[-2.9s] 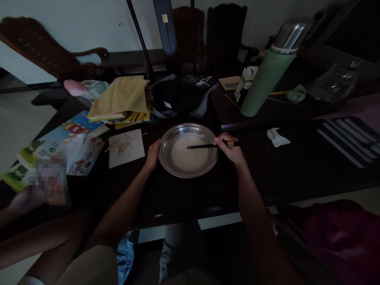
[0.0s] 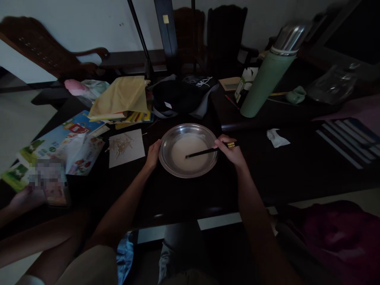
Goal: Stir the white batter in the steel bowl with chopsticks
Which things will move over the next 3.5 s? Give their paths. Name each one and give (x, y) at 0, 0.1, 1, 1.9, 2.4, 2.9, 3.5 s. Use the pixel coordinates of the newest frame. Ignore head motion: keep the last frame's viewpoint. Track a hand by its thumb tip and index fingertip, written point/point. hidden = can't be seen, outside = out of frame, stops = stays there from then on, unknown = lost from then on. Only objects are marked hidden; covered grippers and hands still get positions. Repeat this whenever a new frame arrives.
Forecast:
black chopsticks with gold ends: (211, 150) (213, 146) (217, 145) (222, 147) (219, 150) (213, 151) (219, 145)
right hand: (216, 141)/(216, 149) (217, 139)/(217, 147) (222, 135)/(222, 145) (228, 134)/(225, 145) (224, 136)/(223, 147) (218, 140)/(218, 149) (224, 135)/(223, 145)

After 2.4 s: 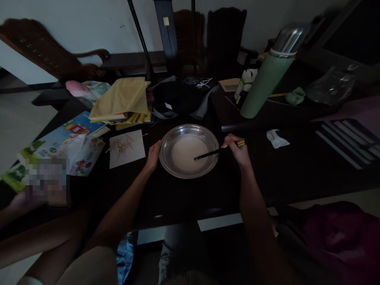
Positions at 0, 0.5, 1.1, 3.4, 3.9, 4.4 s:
black chopsticks with gold ends: (219, 150) (213, 152) (219, 145) (217, 150) (210, 152) (209, 149)
right hand: (224, 136)/(223, 148) (218, 140)/(218, 150) (224, 136)/(223, 146) (221, 137)/(219, 147) (215, 141)/(215, 149) (213, 142)/(214, 148)

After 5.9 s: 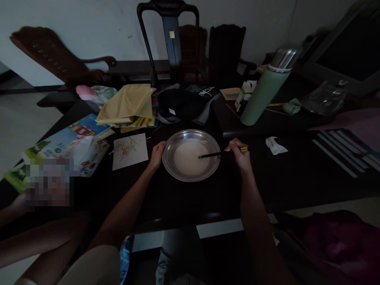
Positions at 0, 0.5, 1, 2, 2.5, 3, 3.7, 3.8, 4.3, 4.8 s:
black chopsticks with gold ends: (223, 153) (220, 156) (215, 157) (219, 150) (225, 151) (223, 154) (219, 150) (225, 153) (221, 155) (212, 157)
right hand: (227, 142)/(224, 152) (225, 144)/(223, 154) (219, 147)/(219, 155) (223, 143)/(222, 152) (229, 140)/(226, 151) (227, 142)/(224, 152) (224, 143)/(222, 151) (229, 140)/(226, 152) (225, 143)/(222, 154) (218, 147)/(217, 155)

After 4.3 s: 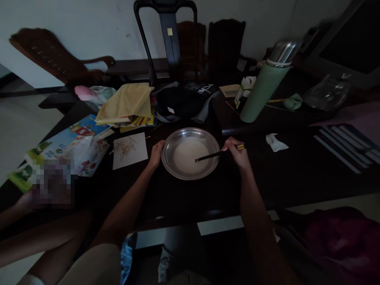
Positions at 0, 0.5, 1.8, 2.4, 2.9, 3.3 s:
black chopsticks with gold ends: (220, 153) (211, 155) (209, 153) (218, 147) (223, 150) (221, 149)
right hand: (223, 141)/(221, 151) (216, 144)/(216, 153) (215, 145)/(214, 152) (222, 139)/(221, 148) (227, 138)/(223, 149) (224, 139)/(221, 149)

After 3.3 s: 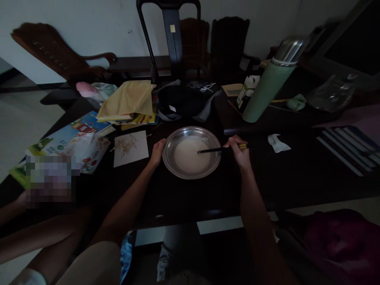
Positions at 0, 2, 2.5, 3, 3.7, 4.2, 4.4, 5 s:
black chopsticks with gold ends: (223, 149) (221, 150) (223, 151) (223, 153) (214, 148) (221, 149) (211, 155) (219, 148)
right hand: (226, 139)/(223, 149) (224, 140)/(222, 150) (227, 139)/(224, 150) (226, 140)/(224, 151) (217, 143)/(217, 151) (225, 140)/(222, 149) (217, 145)/(216, 153) (223, 141)/(221, 149)

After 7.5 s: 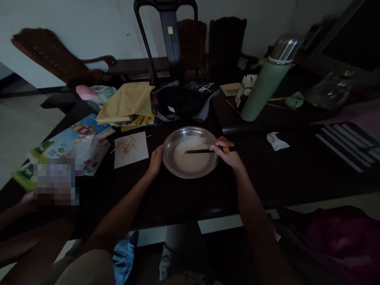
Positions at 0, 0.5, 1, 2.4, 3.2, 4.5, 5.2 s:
black chopsticks with gold ends: (208, 150) (213, 148) (222, 148) (225, 151) (221, 148) (222, 148) (210, 149)
right hand: (212, 146)/(213, 152) (215, 143)/(215, 150) (225, 139)/(223, 148) (231, 137)/(228, 150) (224, 139)/(223, 149) (226, 138)/(224, 148) (213, 145)/(214, 151)

